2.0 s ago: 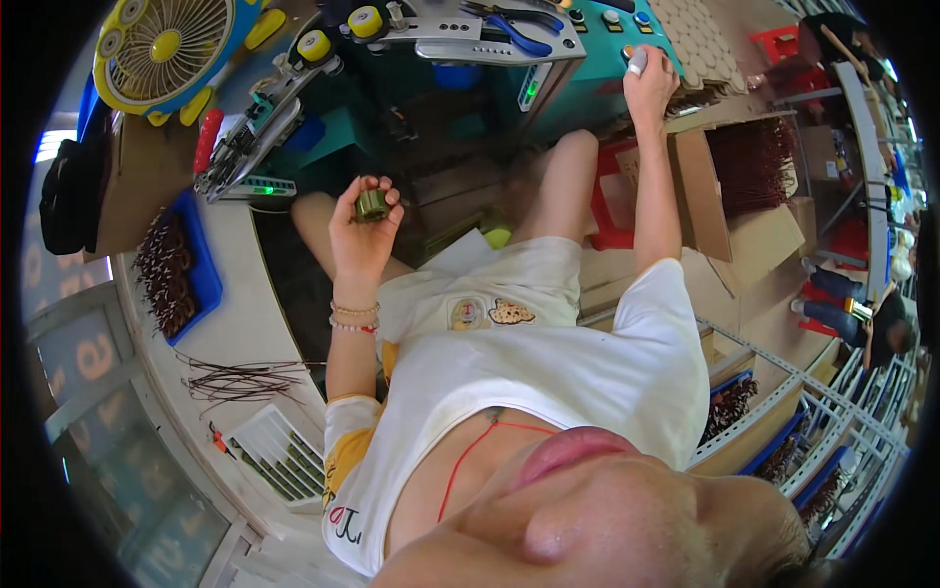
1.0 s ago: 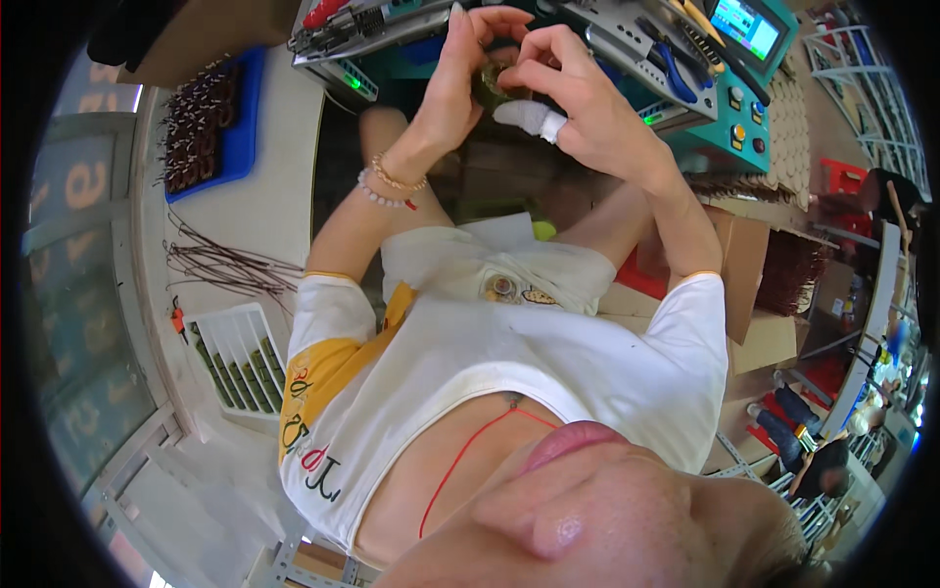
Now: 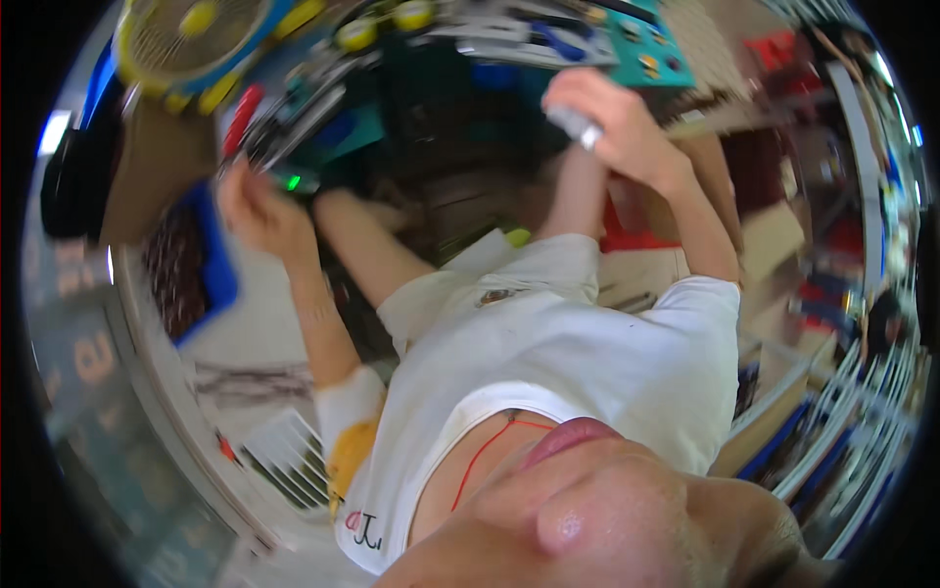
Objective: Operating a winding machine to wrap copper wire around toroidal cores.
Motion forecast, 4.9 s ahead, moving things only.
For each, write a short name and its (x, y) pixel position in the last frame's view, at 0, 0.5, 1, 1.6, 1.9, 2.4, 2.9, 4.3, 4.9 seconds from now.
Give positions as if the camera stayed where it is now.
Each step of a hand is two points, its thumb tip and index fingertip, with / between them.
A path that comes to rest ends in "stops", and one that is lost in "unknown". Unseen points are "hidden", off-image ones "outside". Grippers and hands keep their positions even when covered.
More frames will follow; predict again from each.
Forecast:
green toroidal core: (369, 54) (362, 19) stops
copper wire strand: hidden hidden hidden hidden hidden (770, 143) hidden (403, 75) (384, 55)
left hand: (259, 178)/(250, 164) (359, 264)/(370, 248) (355, 258)/(362, 245) (359, 244)/(367, 231) (358, 249)/(365, 237) (363, 245)/(367, 234) (568, 113)/(545, 42) (409, 110)/(423, 91) (408, 87)/(411, 63)
right hand: (567, 114)/(551, 99) (765, 160)/(759, 162) (737, 124)/(733, 134) (761, 143)/(761, 134) (750, 132)/(751, 134) (801, 125)/(802, 121) (805, 34)/outside (425, 73)/(380, 53) (398, 44)/(348, 37)

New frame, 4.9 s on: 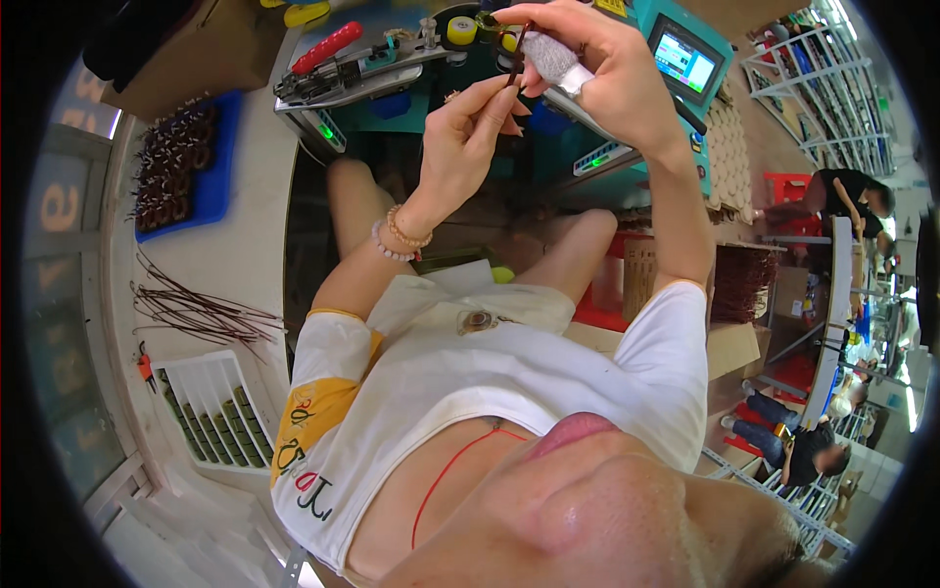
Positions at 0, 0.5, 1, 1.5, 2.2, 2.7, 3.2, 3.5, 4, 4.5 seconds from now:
copper wire strand: (517, 59) (539, 64) hidden hidden (484, 75) (463, 177) outside outside outside (479, 78)
left hand: (509, 95)/(520, 78) (507, 119)/(514, 110) outside (449, 115)/(449, 105) (498, 77)/(500, 68) (473, 96)/(486, 114) (493, 42)/(468, 13) stops
right hand: (550, 58)/(520, 29) (589, 12)/outside unknown

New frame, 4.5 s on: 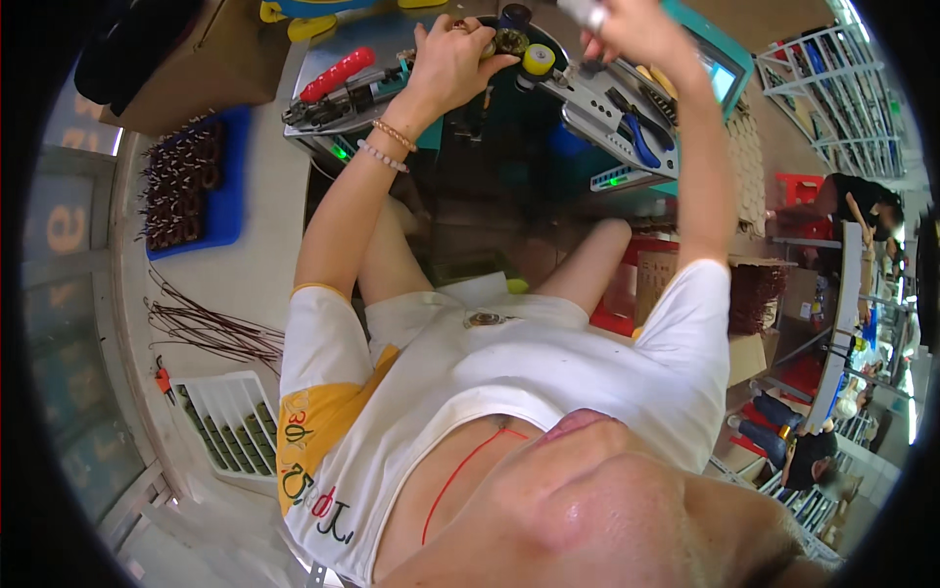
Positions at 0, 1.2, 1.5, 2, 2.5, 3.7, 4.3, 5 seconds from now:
copper wire strand: (488, 100) (454, 148) (476, 103) (509, 107) (501, 159) (526, 126) (472, 124) (472, 124)
red-handled clamp lever: (336, 75) (336, 75) (336, 75) (336, 75) (336, 75) (336, 75) (289, 91) (242, 112)
left hand: (496, 61)/(476, 36) (463, 138)/(465, 117) (505, 112)/(503, 106) (515, 136)/(533, 130) (503, 127)/(493, 95) (455, 87)/(543, 109) (336, 25)/(318, 65) (188, 73)/(206, 125)
right hand: (539, 22)/(549, 19) (548, 62)/(515, 17) (498, 63)/(479, 46) (499, 6)/(488, 10) (513, 119)/(479, 110) (598, 111)/(573, 88) (527, 64)/(499, 42) (519, 67)/(506, 51)

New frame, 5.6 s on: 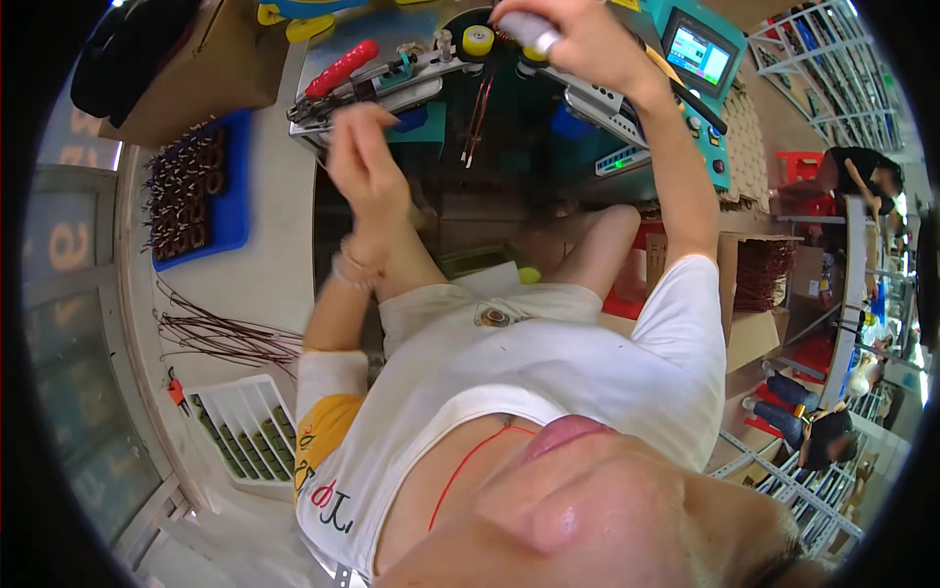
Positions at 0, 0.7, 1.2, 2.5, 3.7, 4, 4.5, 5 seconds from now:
copper wire strand: (479, 112) (499, 102) (475, 142) (515, 84) (517, 89) (518, 90) (515, 83) (504, 91)
left hand: (368, 108)/(386, 114) (478, 114)/(520, 129) (513, 107)/(506, 83) (526, 135)/(524, 93) (527, 121)/(519, 97) (536, 119)/(528, 91) (501, 129)/(492, 86) (518, 98)/(510, 61)
right hand: (517, 38)/(500, 17) (536, 1)/outside (501, 105)/(467, 92) outside (524, 106)/(509, 93) (519, 4)/outside outside (557, 101)/(531, 83)

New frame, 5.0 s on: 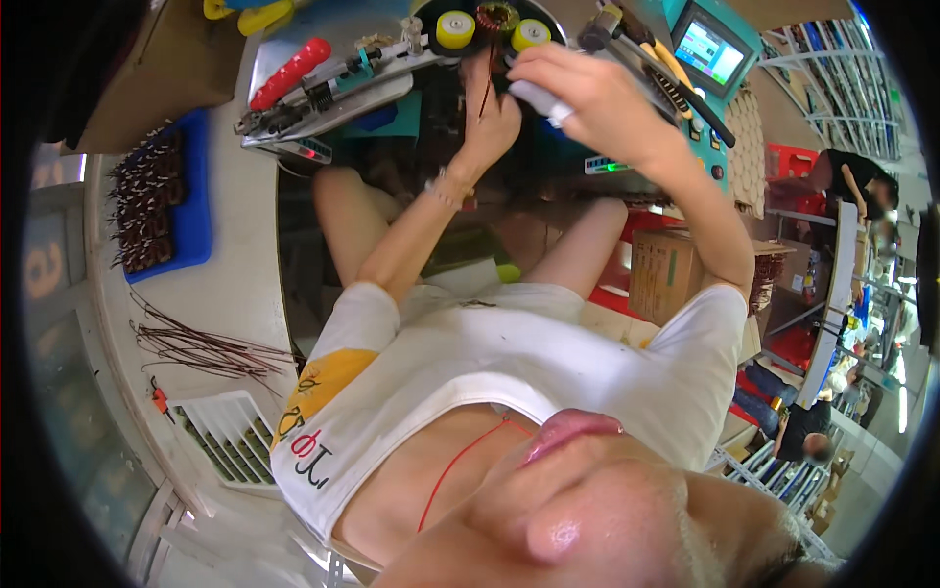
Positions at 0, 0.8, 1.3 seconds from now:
copper wire strand: (488, 81) (499, 7) (477, 31)
left hand: (503, 89)/(496, 48) (419, 256)/(424, 235) (399, 263)/(403, 244)
right hand: (548, 103)/(519, 81) outside (507, 92)/(475, 73)

